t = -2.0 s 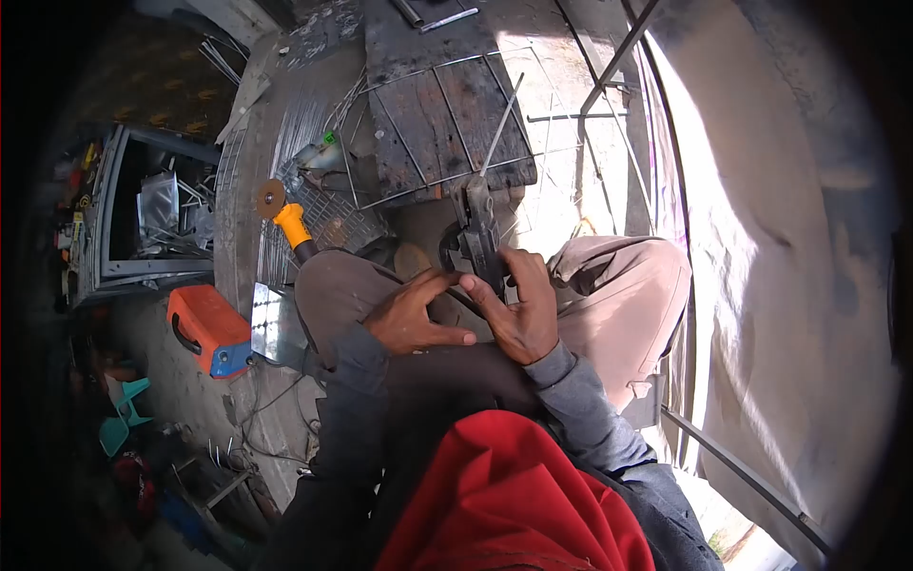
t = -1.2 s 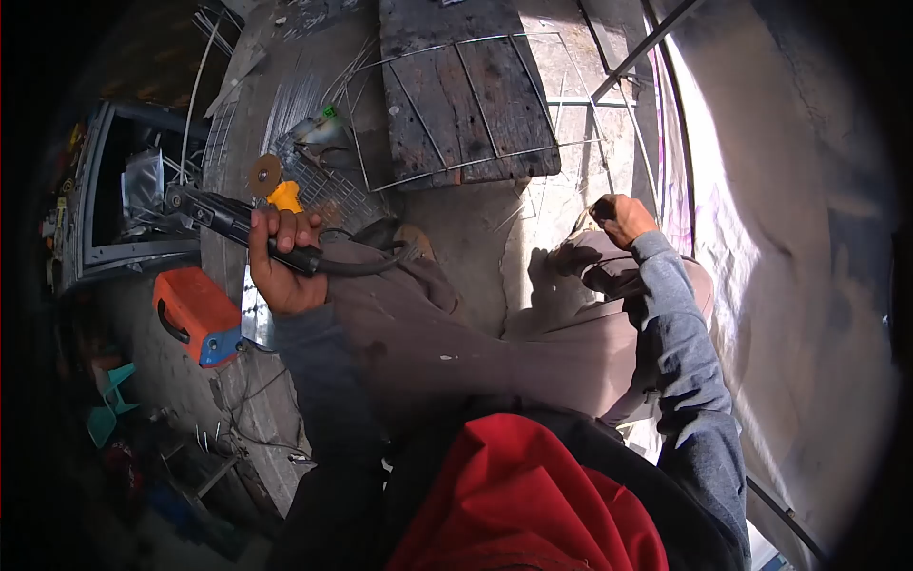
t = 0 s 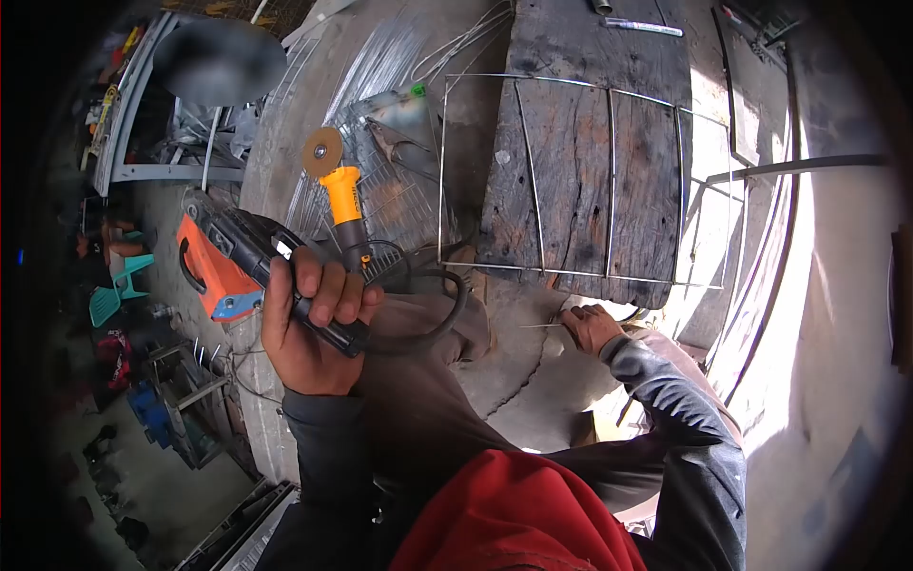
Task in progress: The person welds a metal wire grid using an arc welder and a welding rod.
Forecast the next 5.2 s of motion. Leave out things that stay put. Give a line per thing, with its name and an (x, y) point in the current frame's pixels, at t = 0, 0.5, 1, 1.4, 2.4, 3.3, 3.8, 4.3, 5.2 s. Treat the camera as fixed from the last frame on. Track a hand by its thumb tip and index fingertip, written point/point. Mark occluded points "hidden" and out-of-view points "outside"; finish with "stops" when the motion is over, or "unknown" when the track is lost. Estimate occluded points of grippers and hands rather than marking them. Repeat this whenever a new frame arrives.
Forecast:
black electrode holder with welding rod: (274, 268) (248, 314) (246, 325) (248, 328) (239, 318) (236, 316) hidden hidden (237, 317)
thin metal rod: (553, 325) (648, 257) (634, 270) (621, 269) (617, 188) (612, 179) (611, 179) (615, 181) (621, 206)
left hand: (275, 263)/(301, 293) (241, 289)/(264, 314) (237, 301)/(271, 325) stops
right hand: (572, 330)/(566, 319) (666, 268)/(659, 253) (641, 274)/(637, 264) (630, 275)/(624, 265) (631, 202)/(630, 183) (619, 183)/(618, 172) (616, 184)/(616, 173) (620, 187)/(622, 178) (630, 214)/(630, 200)

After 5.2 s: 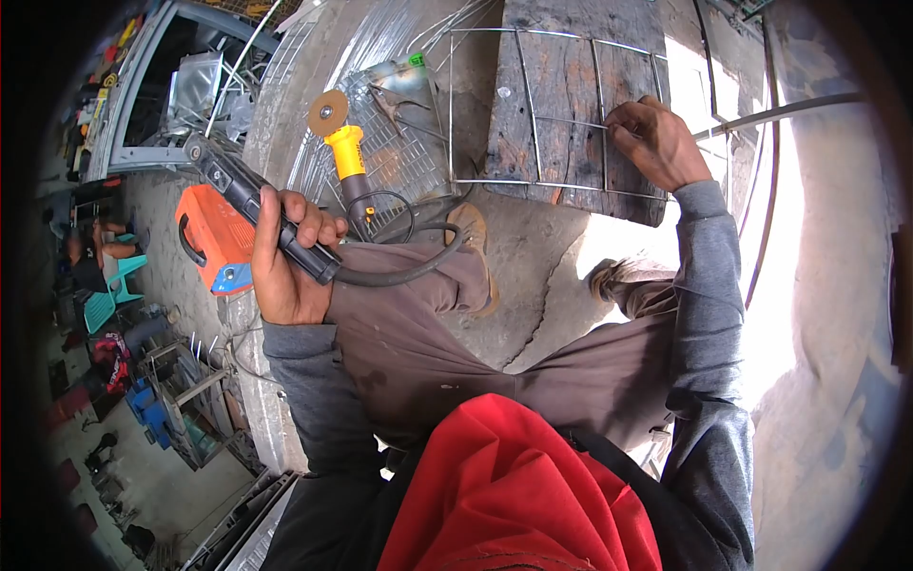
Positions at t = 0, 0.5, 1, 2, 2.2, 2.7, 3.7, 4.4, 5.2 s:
thin metal rod: (611, 127) (609, 134) (607, 137) (605, 140) (605, 140) (586, 80) (516, 98) (515, 88) (656, 98)
right hand: (620, 131)/(618, 123) (619, 137)/(619, 130) (619, 141)/(616, 133) (616, 140)/(612, 135) (618, 141)/(614, 136) (597, 86)/(586, 83) (521, 89)/(506, 62) (530, 86)/(509, 55) (662, 85)/(638, 95)

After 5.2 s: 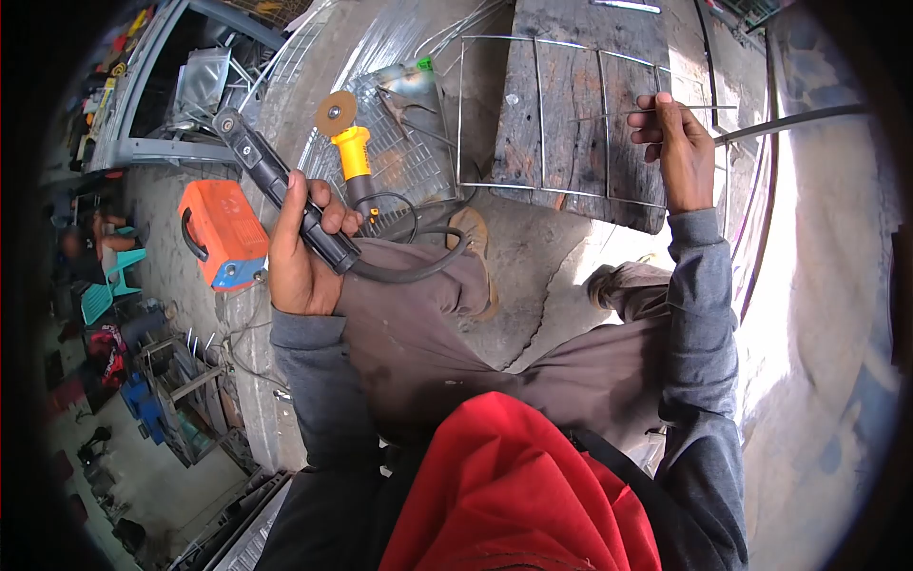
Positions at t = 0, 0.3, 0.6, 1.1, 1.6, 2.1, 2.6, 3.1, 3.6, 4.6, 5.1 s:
black electrode holder with welding rod: (285, 190) (331, 172) (332, 166) (378, 137) (335, 151) (404, 178) (371, 203) (374, 209) (387, 216) stops
thin metal rod: (659, 110) (657, 137) (668, 174) (701, 190) (731, 200) (657, 184) (646, 174) (668, 180) (665, 181) (663, 177) (649, 171)
left hand: (288, 178)/(319, 198) (344, 171)/(372, 193) (345, 154)/(375, 170) (408, 136)/(405, 150) (357, 151)/(378, 153) (429, 194)/(430, 211) (395, 221)/(399, 236) (395, 224)/(397, 241) (408, 234)/(403, 252) unknown
right hand: (666, 97)/(642, 106) (667, 128)/(648, 129) (686, 163)/(664, 157) (716, 187)/(691, 179) (746, 201)/(723, 190) (673, 183)/(647, 179) (661, 166)/(639, 167) (653, 166)/(631, 170) (650, 166)/(628, 170) (651, 163)/(630, 165) (647, 161)/(625, 162)

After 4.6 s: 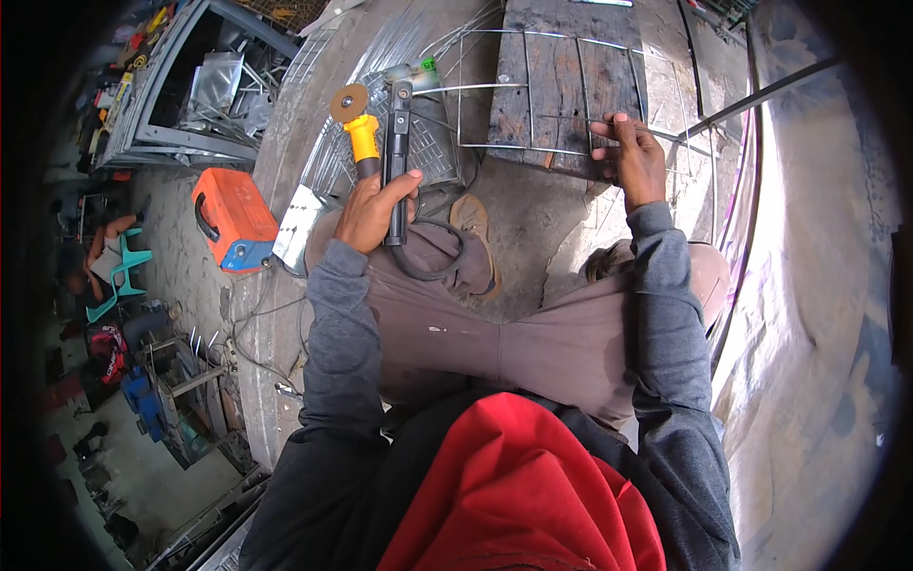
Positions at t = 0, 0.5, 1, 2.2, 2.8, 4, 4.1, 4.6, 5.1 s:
thin metal rod: (635, 127) (622, 123) (618, 107) (631, 125) (634, 128) (633, 129) (616, 112) (614, 112) hidden

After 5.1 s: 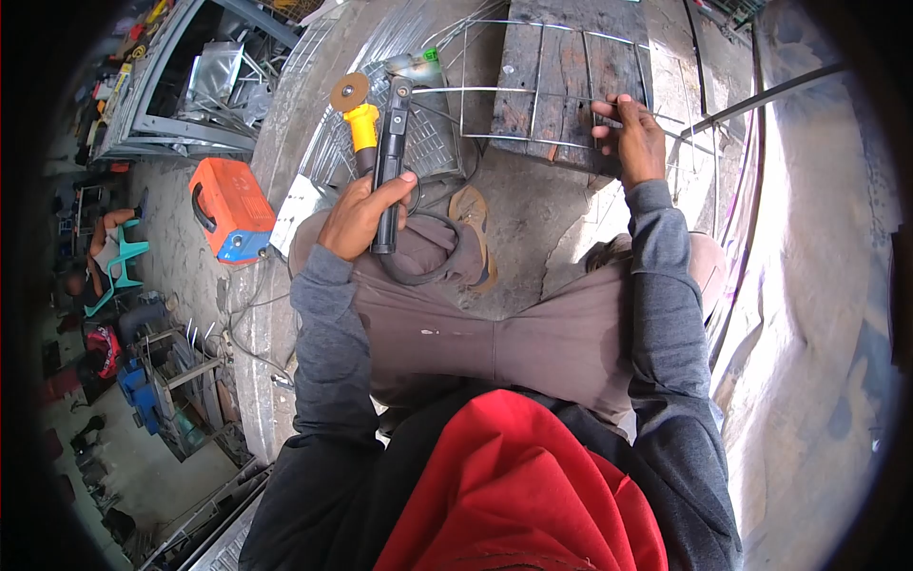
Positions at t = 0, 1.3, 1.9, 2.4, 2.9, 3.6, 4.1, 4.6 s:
thin metal rod: hidden (630, 91) (619, 53) (611, 47) (605, 46) (602, 45) (608, 54) (624, 85)

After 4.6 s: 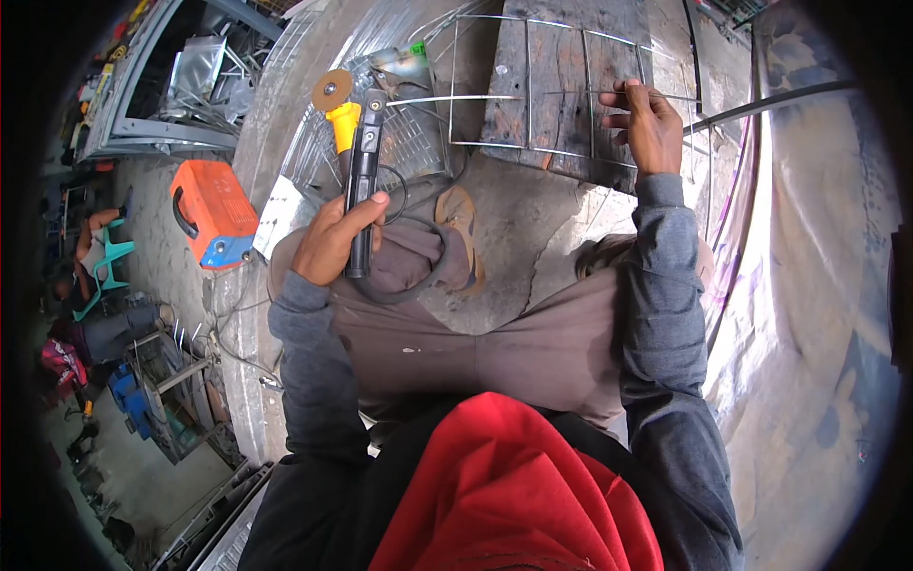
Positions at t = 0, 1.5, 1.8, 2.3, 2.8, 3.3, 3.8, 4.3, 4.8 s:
thin metal rod: (628, 93) (623, 129) (623, 128) (628, 62) (605, 35) (602, 36) (600, 36) (600, 37) (635, 68)
right hand: (635, 80)/(618, 89) (623, 120)/(605, 125) (625, 121)/(606, 125) (627, 51)/(607, 59) (600, 30)/(582, 34) (598, 30)/(578, 37) (596, 31)/(577, 36) (593, 30)/(578, 36) (638, 56)/(618, 68)

